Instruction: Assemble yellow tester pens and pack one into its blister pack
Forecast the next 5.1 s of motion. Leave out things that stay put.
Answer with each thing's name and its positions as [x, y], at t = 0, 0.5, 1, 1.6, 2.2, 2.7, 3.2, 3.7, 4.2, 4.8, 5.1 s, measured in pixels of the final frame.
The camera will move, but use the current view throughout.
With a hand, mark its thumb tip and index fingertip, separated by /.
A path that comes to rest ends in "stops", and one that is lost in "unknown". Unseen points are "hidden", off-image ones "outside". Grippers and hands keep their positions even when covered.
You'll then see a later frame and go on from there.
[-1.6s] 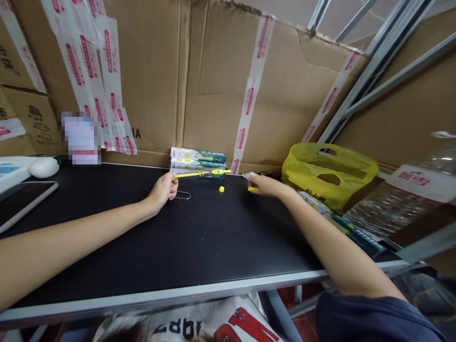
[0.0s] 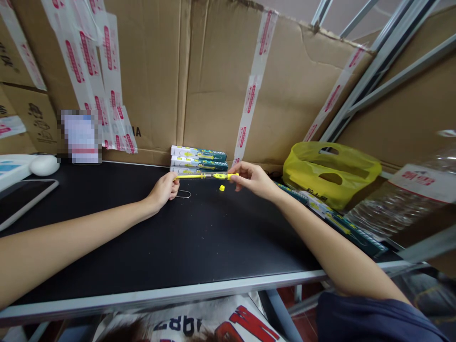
small yellow cap: [222, 188] [222, 188] [222, 188] [222, 188] [222, 188] [222, 188] [226, 189] [233, 172] [233, 173] [233, 175] [233, 177]
right hand: [230, 178]/[230, 175] [234, 166]/[229, 173] [230, 172]/[235, 185] [230, 170]/[233, 182] [232, 169]/[235, 179] [242, 161]/[233, 175] [222, 193]/[225, 188] [233, 176]/[235, 172] [233, 176]/[235, 171] [232, 178]/[236, 173] [232, 171]/[236, 182]

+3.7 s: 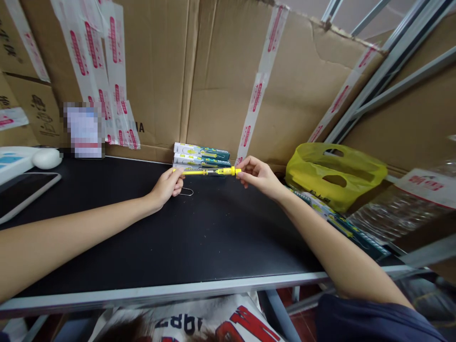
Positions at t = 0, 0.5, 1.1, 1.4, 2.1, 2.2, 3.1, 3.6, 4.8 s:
small yellow cap: [238, 171] [238, 171] [238, 173] [237, 175] [228, 226] [228, 226] [236, 170] [236, 168] [236, 174]
right hand: [237, 175]/[239, 170] [237, 174]/[239, 170] [236, 176]/[240, 172] [236, 169]/[239, 181] [233, 184]/[242, 182] [235, 216]/[236, 205] [235, 173]/[237, 172] [237, 168]/[239, 169] [234, 168]/[238, 181]

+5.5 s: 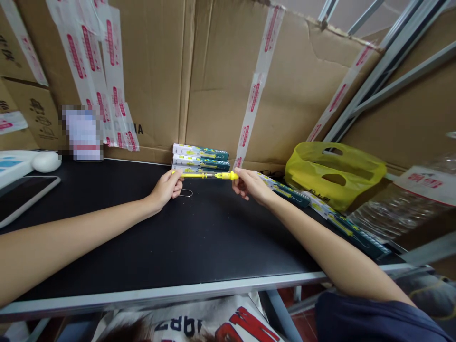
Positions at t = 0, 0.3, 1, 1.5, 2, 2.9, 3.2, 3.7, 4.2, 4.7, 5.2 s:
right hand: [234, 167]/[237, 181] [233, 168]/[237, 183] [229, 179]/[231, 173] [230, 176]/[231, 173] [229, 177]/[230, 173] [230, 175]/[233, 173] [232, 168]/[232, 179] [230, 180]/[231, 175] [229, 184]/[228, 173] [233, 173]/[235, 173] [233, 175]/[236, 170]

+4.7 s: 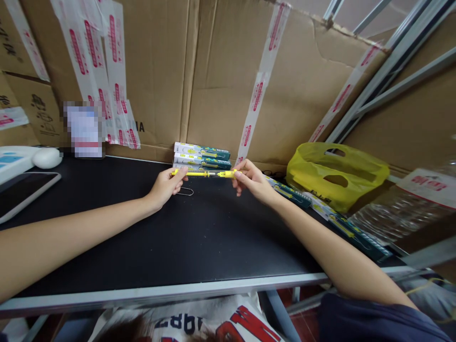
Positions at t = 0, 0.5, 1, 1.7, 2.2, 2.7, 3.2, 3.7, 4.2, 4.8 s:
left hand: [189, 168]/[186, 179] [190, 168]/[187, 177] [182, 164]/[181, 177] stops
right hand: [235, 173]/[237, 173] [235, 175]/[238, 170] [228, 181]/[231, 175] [228, 182]/[231, 175] [227, 182]/[233, 177] [228, 181]/[232, 176] [228, 181]/[234, 176] [227, 182]/[232, 177] [227, 182]/[233, 178] [227, 183]/[230, 179]

